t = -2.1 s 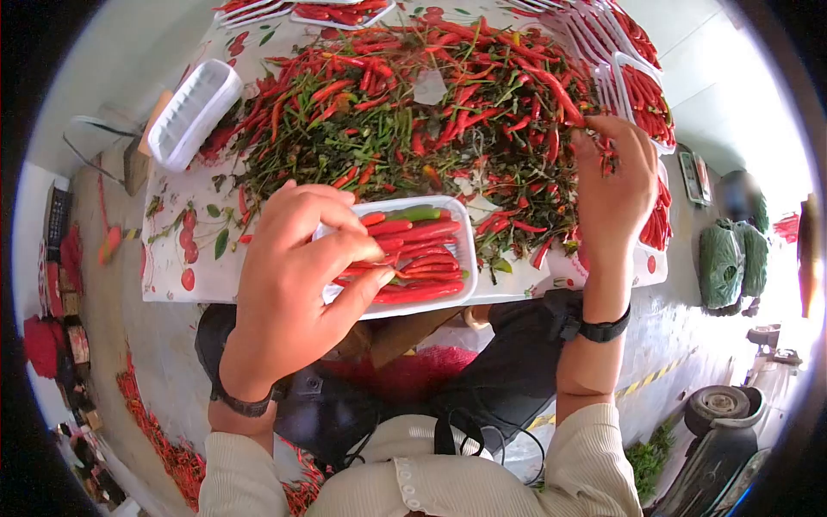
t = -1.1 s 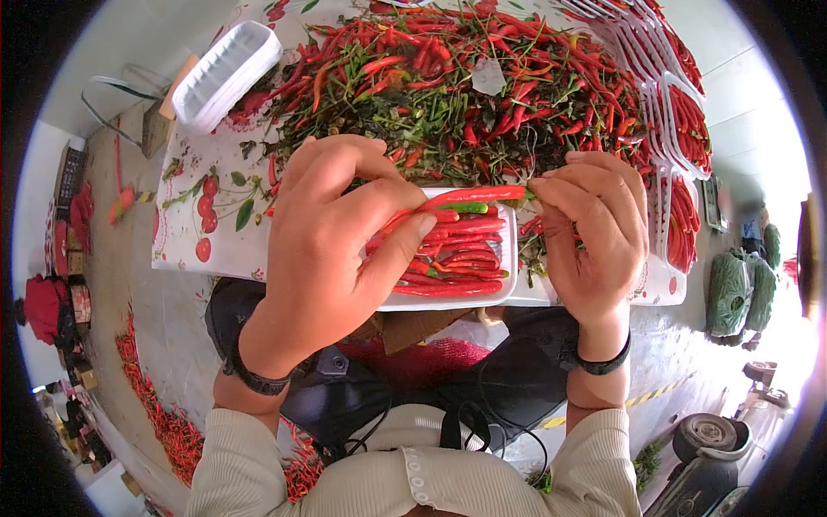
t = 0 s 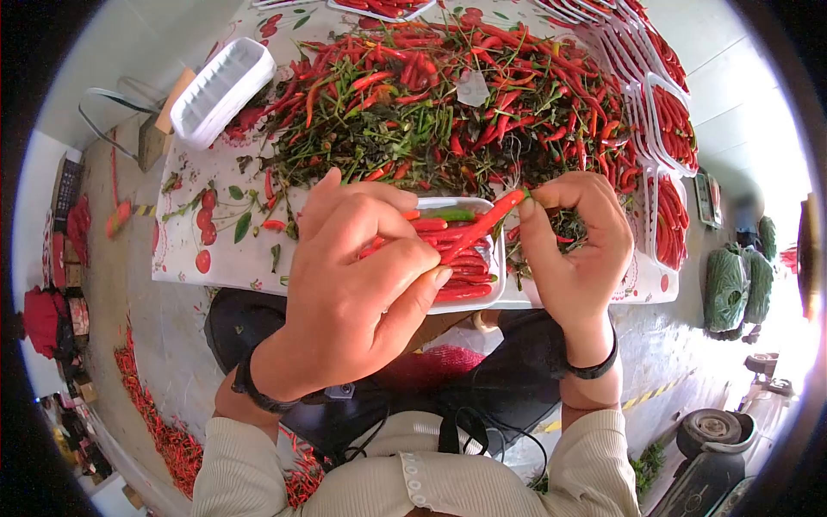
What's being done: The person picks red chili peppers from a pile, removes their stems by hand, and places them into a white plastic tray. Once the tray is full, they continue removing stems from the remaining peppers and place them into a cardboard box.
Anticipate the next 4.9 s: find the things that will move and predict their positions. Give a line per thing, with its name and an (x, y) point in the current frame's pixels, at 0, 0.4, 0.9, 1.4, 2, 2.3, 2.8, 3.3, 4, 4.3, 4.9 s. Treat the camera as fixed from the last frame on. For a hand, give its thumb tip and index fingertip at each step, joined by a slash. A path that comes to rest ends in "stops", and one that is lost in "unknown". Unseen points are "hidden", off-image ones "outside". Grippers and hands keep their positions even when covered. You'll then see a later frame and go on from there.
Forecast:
long red chili pepper: (481, 227) (454, 235) (429, 272) (434, 276) stops
dark brownish chili pepper: hidden hidden hidden hidden hidden (609, 144) (597, 137) (539, 176) (444, 290) (454, 320) hidden
left hand: (432, 272)/(425, 263) (395, 255)/(378, 243) (381, 278)/(383, 258) (380, 290)/(384, 254) (403, 302)/(409, 272) (408, 301)/(410, 269) (399, 282)/(399, 258) (398, 264)/(395, 229) (403, 297)/(420, 274) (402, 336)/(416, 321) (395, 352)/(401, 347)
right hand: (528, 205)/(542, 203) (585, 170)/(590, 160) (573, 189)/(569, 170) (564, 201)/(552, 179) (630, 162)/(626, 133) (608, 168)/(608, 151) (597, 165)/(608, 147) (563, 204)/(574, 187) (482, 295)/(488, 287) (524, 248)/(541, 221) (618, 176)/(614, 149)

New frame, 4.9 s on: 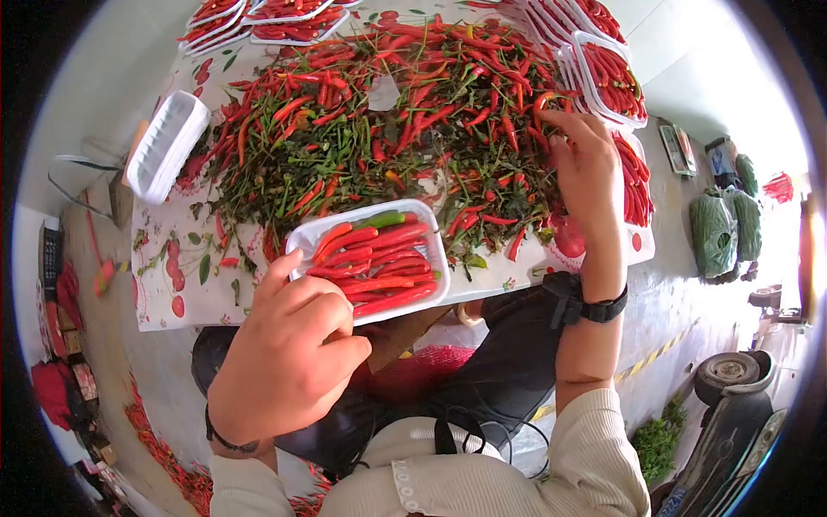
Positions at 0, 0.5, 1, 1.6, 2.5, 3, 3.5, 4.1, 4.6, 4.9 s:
white plastic tray of red chilies: (370, 261) (370, 261) (370, 261) (370, 261) (370, 261) (370, 261) (370, 261) (378, 260) (354, 245) (289, 46)
slender red chili pepper: hidden (553, 139) (397, 245) (375, 264) (373, 272) (355, 262) hidden hidden hidden hidden
left hand: (351, 361)/(352, 356) (338, 323)/(338, 304) (335, 285)/(309, 245) (357, 297)/(347, 271) (344, 287)/(336, 273) (325, 281)/(319, 267) (255, 228)/(237, 196) (201, 223)/(177, 183) (155, 224)/(137, 192) (138, 221)/(126, 200)
right hand: (557, 143)/(547, 117) (572, 124)/(570, 106) (454, 222)/(466, 188) (410, 255)/(414, 237) (407, 277)/(414, 261) (476, 188)/(476, 169) (450, 256)/(458, 237) (438, 266)/(453, 231) (437, 248)/(438, 206) (379, 37)/(380, 18)

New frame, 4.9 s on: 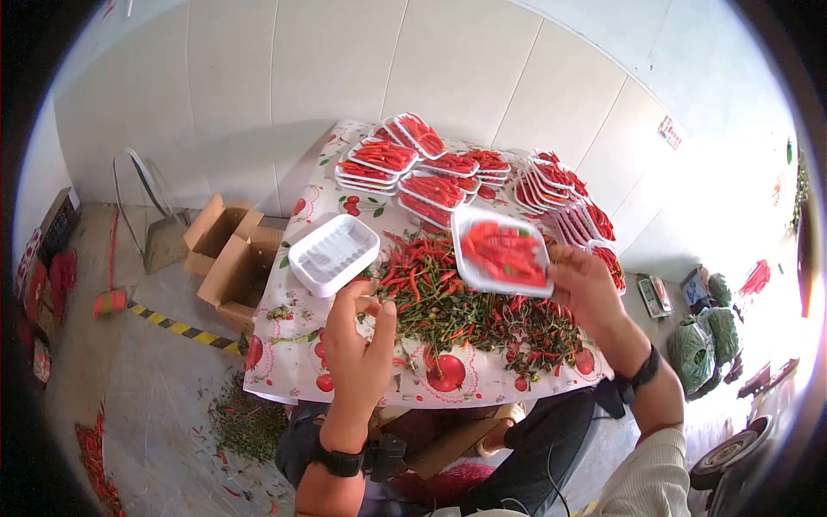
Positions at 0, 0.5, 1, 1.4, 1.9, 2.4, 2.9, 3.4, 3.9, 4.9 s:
white plastic tray of red chilies: (501, 252) (452, 182) (434, 179) (438, 185) (438, 185) (438, 185) hidden hidden hidden hidden
clump of green stems and leaves: hidden hidden hidden hidden (432, 328) (455, 317) (431, 309) (427, 326) (376, 292) hidden
left hand: (388, 305)/(369, 284) (369, 302)/(356, 285) (343, 296)/(318, 276) (351, 302)/(330, 282) (440, 343)/(433, 330) (463, 322)/(460, 295) (426, 314)/(430, 297) (430, 336)/(431, 310) (388, 302)/(370, 279) (427, 339)/(435, 307)
right hand: (547, 267)/(539, 254) (479, 194)/(480, 191) (440, 195)/(448, 195) (432, 285)/(431, 272) (503, 354)/(497, 330) (540, 321)/(534, 312) (527, 347)/(522, 334) (513, 352)/(510, 339) (490, 355)/(486, 343) (494, 373)/(489, 364)

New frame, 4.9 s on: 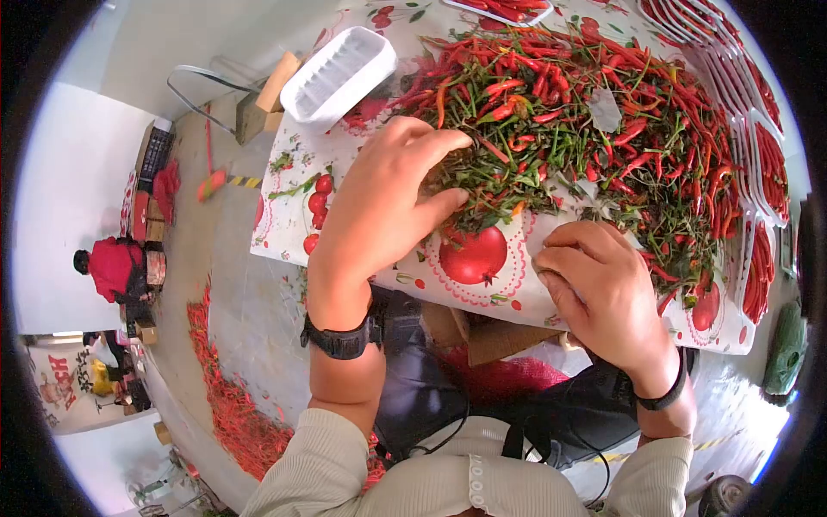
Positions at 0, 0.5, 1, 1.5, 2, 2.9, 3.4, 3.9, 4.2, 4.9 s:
handful of green stems and leaves: (457, 168) (444, 161) (430, 141) (486, 173) (386, 131) hidden hidden hidden hidden hidden
small bunch of green stems: hidden hidden hidden hidden hidden (440, 192) (471, 196) (428, 167) (410, 162) (265, 162)
left hand: (451, 193)/(463, 139) (447, 179)/(452, 142) (437, 152)/(434, 123) (486, 183)/(489, 149) (403, 140)/(397, 118) (411, 189)/(404, 161) (466, 214)/(466, 184) (434, 178)/(426, 155) (421, 173)/(409, 151) (272, 158)/(255, 143)
right hand: (555, 278)/(549, 261) (556, 279)/(552, 262) (553, 281)/(547, 253) (550, 239)/(530, 192) (548, 242)/(531, 193) (537, 235)/(526, 218) (608, 201)/(596, 176) (534, 231)/(522, 213) (529, 229)/(513, 210) (520, 241)/(505, 217)

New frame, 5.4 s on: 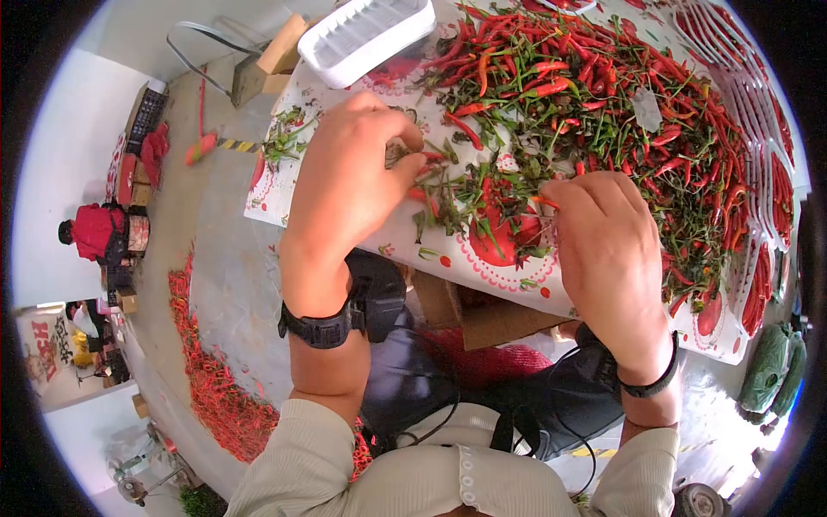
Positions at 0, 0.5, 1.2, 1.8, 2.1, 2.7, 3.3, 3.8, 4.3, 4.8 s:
small orange-red chili pepper: (545, 202) (563, 218) (596, 273) hidden hidden hidden hidden hidden hidden hidden
short red chili pepper: (463, 131) (463, 131) (454, 116) (551, 176) (558, 204) (582, 214) (541, 321) hidden hidden hidden
small red chili pepper: (423, 198) (423, 198) (423, 198) (423, 198) (423, 198) (423, 198) (423, 198) (423, 198) (426, 200) (390, 117)
left hand: (408, 159)/(404, 142) (452, 122)/(459, 102) (444, 124)/(440, 108) (526, 186)/(529, 153) (549, 224)/(551, 185) (422, 147)/(419, 127) (403, 200)/(402, 166) (391, 189)/(392, 169) (388, 199)/(397, 174) (369, 128)/(361, 113)
right hand: (568, 220)/(560, 194) (573, 229)/(570, 210) (582, 290)/(592, 271) (571, 270)/(598, 191) (576, 228)/(587, 198) (605, 228)/(615, 218) (552, 340)/(560, 330) (560, 310)/(564, 297) (561, 299)/(561, 283) (562, 292)/(566, 273)

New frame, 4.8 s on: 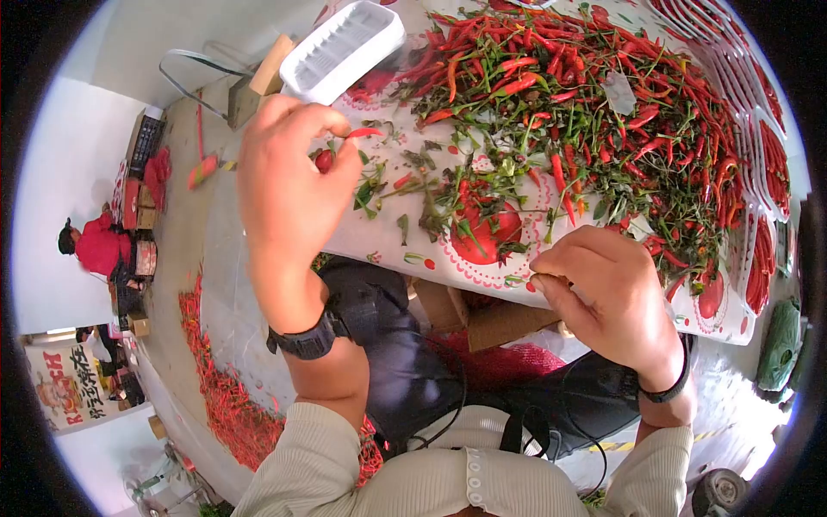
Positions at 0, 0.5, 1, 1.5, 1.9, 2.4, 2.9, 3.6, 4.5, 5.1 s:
small bunch of green stems: (275, 157) (275, 157) (275, 157) (275, 157) (275, 157) (275, 157) (275, 157) (253, 181) hidden hidden
small red chili pepper: (360, 133) (558, 240) hidden hidden hidden hidden hidden hidden hidden hidden
loose heap of green stems and scraps: (470, 204) (489, 206) (505, 207) (478, 196) (546, 209) (426, 147) (375, 156) (253, 180) hidden hidden
red chili pepper with green stem: (558, 172) (558, 172) (558, 172) (574, 165) (639, 169) (637, 145) (667, 164) (633, 189) (620, 223) (630, 242)
left hand: (345, 144)/(336, 132) (533, 250)/(546, 223) (537, 216)/(540, 169) (500, 207)/(500, 177) (585, 230)/(588, 179) (447, 178)/(438, 162) (404, 164)/(384, 127) (243, 186)/(239, 182) (640, 229)/(629, 208) (629, 255)/(642, 232)
right hand: (544, 285)/(545, 266) (574, 257)/(580, 238) (554, 319)/(562, 306) (600, 216)/(596, 199) (668, 214)/(676, 195) (666, 201)/(675, 176) (691, 213)/(697, 200) (657, 239)/(665, 223) (622, 273)/(641, 268) (660, 259)/(674, 248)

